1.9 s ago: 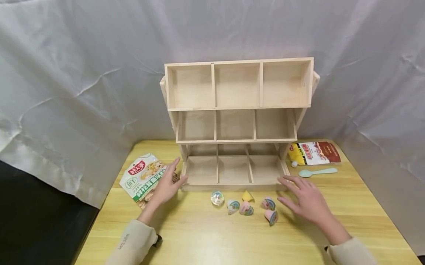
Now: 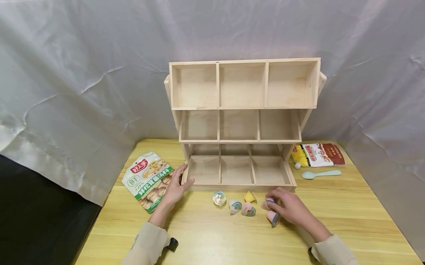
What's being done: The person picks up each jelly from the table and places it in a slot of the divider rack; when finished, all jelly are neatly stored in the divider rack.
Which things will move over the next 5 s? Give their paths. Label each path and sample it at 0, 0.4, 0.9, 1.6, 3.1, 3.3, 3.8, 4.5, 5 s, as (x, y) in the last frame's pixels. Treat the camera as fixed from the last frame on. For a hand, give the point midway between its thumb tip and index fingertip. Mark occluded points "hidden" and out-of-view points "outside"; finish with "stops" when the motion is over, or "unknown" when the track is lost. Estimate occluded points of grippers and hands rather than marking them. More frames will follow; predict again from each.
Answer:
pink jelly cup: (269, 203) (269, 200) (265, 190) (246, 178) (208, 162) (208, 162) (210, 161) (204, 163) (202, 166)
right hand: (268, 201) (268, 198) (264, 190) (243, 176) (208, 161) (207, 159) (204, 163) (200, 166) (199, 169)

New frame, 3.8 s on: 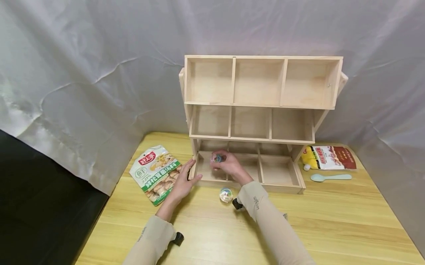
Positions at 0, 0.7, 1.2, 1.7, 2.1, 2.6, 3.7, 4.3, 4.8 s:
pink jelly cup: (218, 158) (212, 160) (210, 162) stops
pink jelly cup: (286, 216) (286, 216) (286, 216) (286, 216) (286, 216) (286, 216) (282, 211) (283, 202) (283, 198)
right hand: (212, 160) (208, 162) (206, 165) (206, 164) (219, 160) (266, 179) (276, 209) (276, 199) (279, 194)

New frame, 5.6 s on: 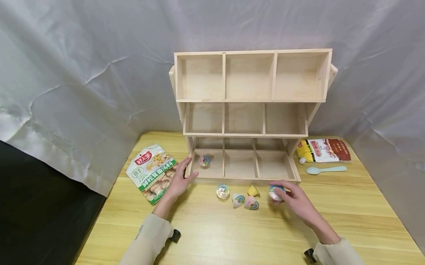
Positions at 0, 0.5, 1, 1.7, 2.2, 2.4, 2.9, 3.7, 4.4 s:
pink jelly cup: (277, 193) (276, 191) (271, 190) (253, 174) (231, 164) (227, 163) (218, 162) (213, 167) (211, 166)
right hand: (273, 186) (270, 187) (266, 189) (248, 175) (227, 164) (223, 163) (214, 162) (210, 167) (209, 168)

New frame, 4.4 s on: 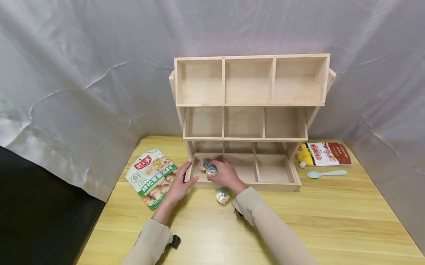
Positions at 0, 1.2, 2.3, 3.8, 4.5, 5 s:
right hand: (209, 172) (208, 172) (207, 172) (246, 180) (251, 206) (250, 209)

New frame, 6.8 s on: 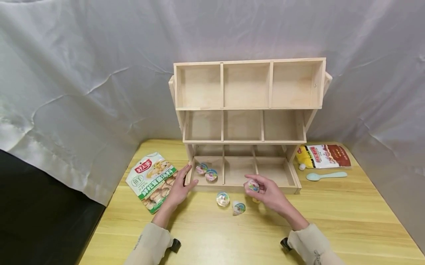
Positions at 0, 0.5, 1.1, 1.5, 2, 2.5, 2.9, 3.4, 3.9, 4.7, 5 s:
pink jelly cup: (252, 187) (246, 180) (240, 173) (238, 174) (237, 175) stops
right hand: (247, 184) (241, 178) (234, 173) (233, 173) (233, 175) stops

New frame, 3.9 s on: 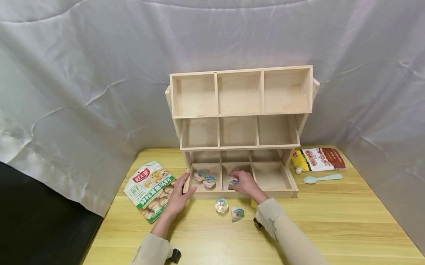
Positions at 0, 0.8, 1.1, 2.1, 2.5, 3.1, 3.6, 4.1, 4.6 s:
right hand: (229, 182) (229, 182) (228, 182) (229, 181) (230, 182) (230, 182) (233, 178) (239, 199) (236, 213)

